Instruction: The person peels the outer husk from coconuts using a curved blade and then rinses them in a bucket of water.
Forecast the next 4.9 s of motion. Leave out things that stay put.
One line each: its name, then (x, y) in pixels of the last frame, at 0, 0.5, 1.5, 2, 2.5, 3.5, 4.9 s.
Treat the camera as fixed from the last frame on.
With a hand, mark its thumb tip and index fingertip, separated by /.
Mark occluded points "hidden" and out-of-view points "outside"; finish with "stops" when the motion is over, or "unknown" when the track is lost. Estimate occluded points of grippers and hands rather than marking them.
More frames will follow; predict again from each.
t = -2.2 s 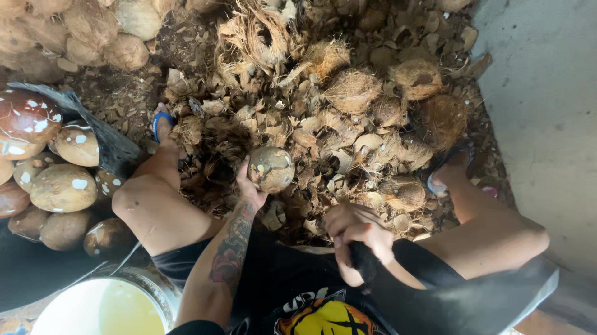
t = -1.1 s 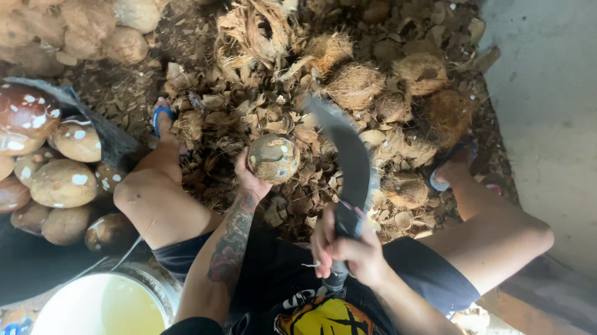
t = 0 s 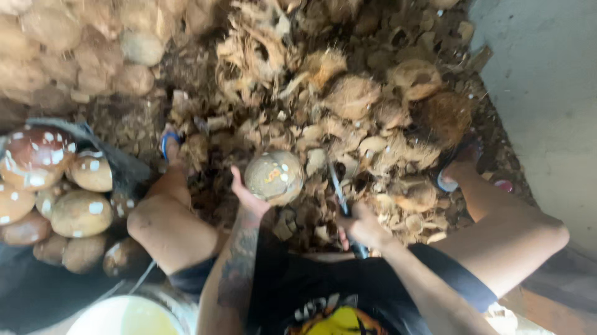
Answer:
curved blade with dark handle: (342, 203) (339, 218) (418, 297) (406, 200) (328, 195) (318, 189) (331, 196)
shelled coconut with white and orange marks: (274, 178) (281, 180) (280, 177) (283, 184) (264, 170) (262, 170) (91, 220)
left hand: (239, 163)/(266, 155) (257, 161)/(275, 160) (256, 165)/(272, 163) (251, 168)/(271, 164) (240, 151)/(265, 148) (235, 165)/(254, 156) outside/(74, 201)
right hand: (338, 226)/(340, 234) (335, 237)/(337, 242) (335, 236)/(339, 234) (342, 230)/(344, 241) (333, 232)/(335, 238) (321, 215)/(330, 211) (59, 206)/(81, 193)

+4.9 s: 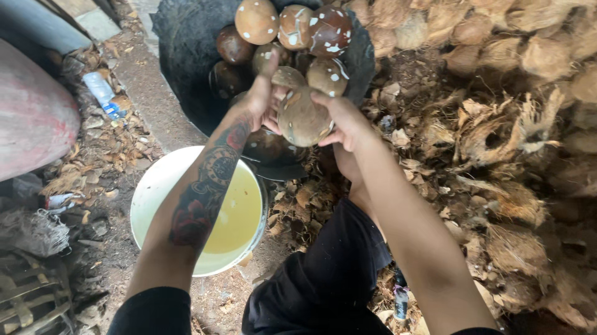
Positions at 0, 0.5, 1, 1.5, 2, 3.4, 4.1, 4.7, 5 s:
curved blade with dark handle: (399, 284) (399, 284) (399, 284) (399, 284) (399, 284) (399, 284) (394, 257) (522, 324) (552, 315)
shelled coconut with white and orange marks: (304, 117) (238, 110) (225, 112) (220, 104) (216, 100) hidden (211, 91) stops
left hand: (271, 49)/(301, 90) (198, 42)/(236, 87) (209, 56)/(212, 83) (192, 31)/(214, 73) (195, 34)/(204, 70) (358, 24)/(355, 51) (395, 185)/(401, 186) (411, 201)/(409, 182) (406, 203)/(403, 180)
right hand: (313, 93)/(315, 92) (243, 103)/(249, 101) (225, 99)/(238, 88) (225, 94)/(228, 85) (235, 126)/(242, 104) (535, 211)/(532, 206) (373, 280)/(383, 276) (481, 332)/(481, 334) (502, 314)/(505, 314)

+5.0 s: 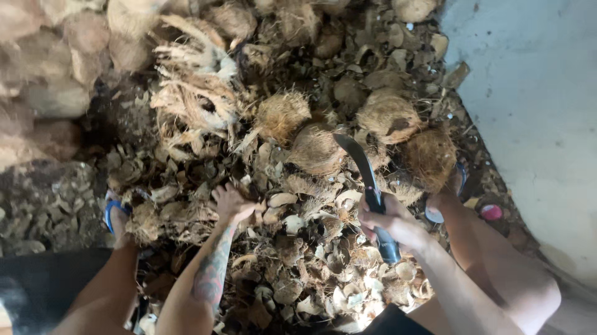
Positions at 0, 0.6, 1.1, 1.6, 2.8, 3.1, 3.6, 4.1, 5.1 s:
curved blade with dark handle: (369, 186) (368, 222) (322, 299) outside (305, 263) (293, 241) outside stops
hairy brown coconut: (239, 207) (229, 208) (229, 245) (239, 246) (231, 243) (244, 256) (265, 278) (270, 285) (280, 215)
left hand: (250, 199)/(229, 185) (252, 217)/(225, 199) (182, 240)/(212, 221) (205, 239)/(225, 231) (200, 237)/(229, 232) (224, 244)/(236, 237) (262, 221)/(279, 227) (263, 233)/(270, 255) (273, 163)/(289, 169)
right hand: (357, 219)/(361, 214) (344, 235)/(345, 223) (327, 294)/(322, 291) outside (314, 274)/(322, 255) (318, 250)/(320, 232) outside/(239, 302) (222, 321)/(250, 328) (261, 293)/outside

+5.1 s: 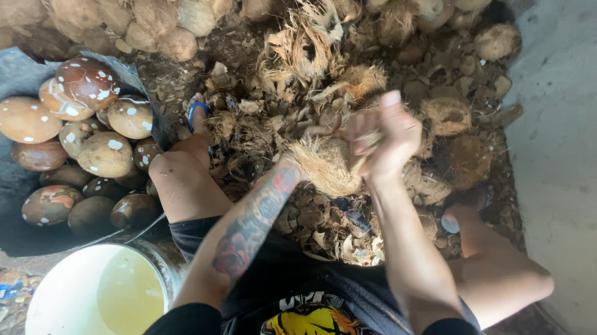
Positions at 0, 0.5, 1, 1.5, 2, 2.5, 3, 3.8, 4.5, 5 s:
hairy brown coconut: (325, 163) (344, 167) (339, 185) (336, 169) (322, 175) (327, 167) (325, 172) (311, 178) (312, 173) (294, 140)
bunch of torn husk fibre: (366, 149) (403, 122) (462, 101) (432, 126) (380, 170) (402, 167) (367, 172) (339, 173) (324, 173) (413, 96)
left hand: (340, 116)/(347, 129) (371, 152)/(371, 151) (338, 172)/(354, 162) (347, 135)/(353, 148) (340, 148)/(354, 142) (320, 142)/(335, 151) (327, 147)/(340, 154) (315, 152)/(318, 162) (310, 147)/(323, 157) (285, 125)/(301, 112)
right hand: (382, 96)/(363, 138) (458, 59)/(430, 104) (539, 90)/(527, 94) (317, 163)/(324, 168) (420, 93)/(392, 150) (389, 110)/(376, 110) (408, 114)/(379, 163) (308, 183)/(318, 177) (321, 170)/(323, 156) (440, 82)/(430, 72)

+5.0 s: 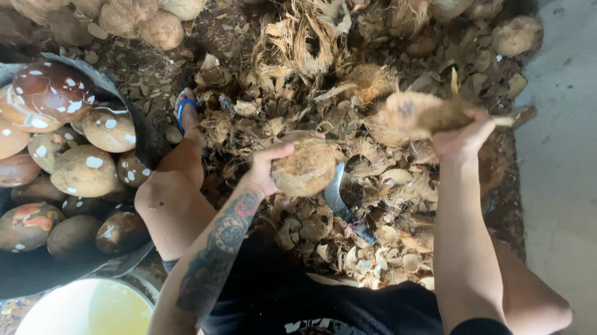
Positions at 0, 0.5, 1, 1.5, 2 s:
curved blade with dark handle: (340, 205) (340, 205) (340, 205) (336, 210) (465, 281)
hairy brown coconut: (304, 166) (296, 143) (294, 144) (294, 177) (296, 191)
bunch of torn husk fibre: (434, 114) (339, 3) (312, 42) stops
left hand: (295, 150)/(312, 134) (292, 131)/(304, 123) (287, 125)/(303, 116) (275, 154)/(293, 154) (282, 173)/(294, 176)
right hand: (465, 100)/(453, 85) (359, 27)/(368, 29) (355, 139)/(352, 141) (331, 238)/(346, 225) (372, 296)/(379, 297)

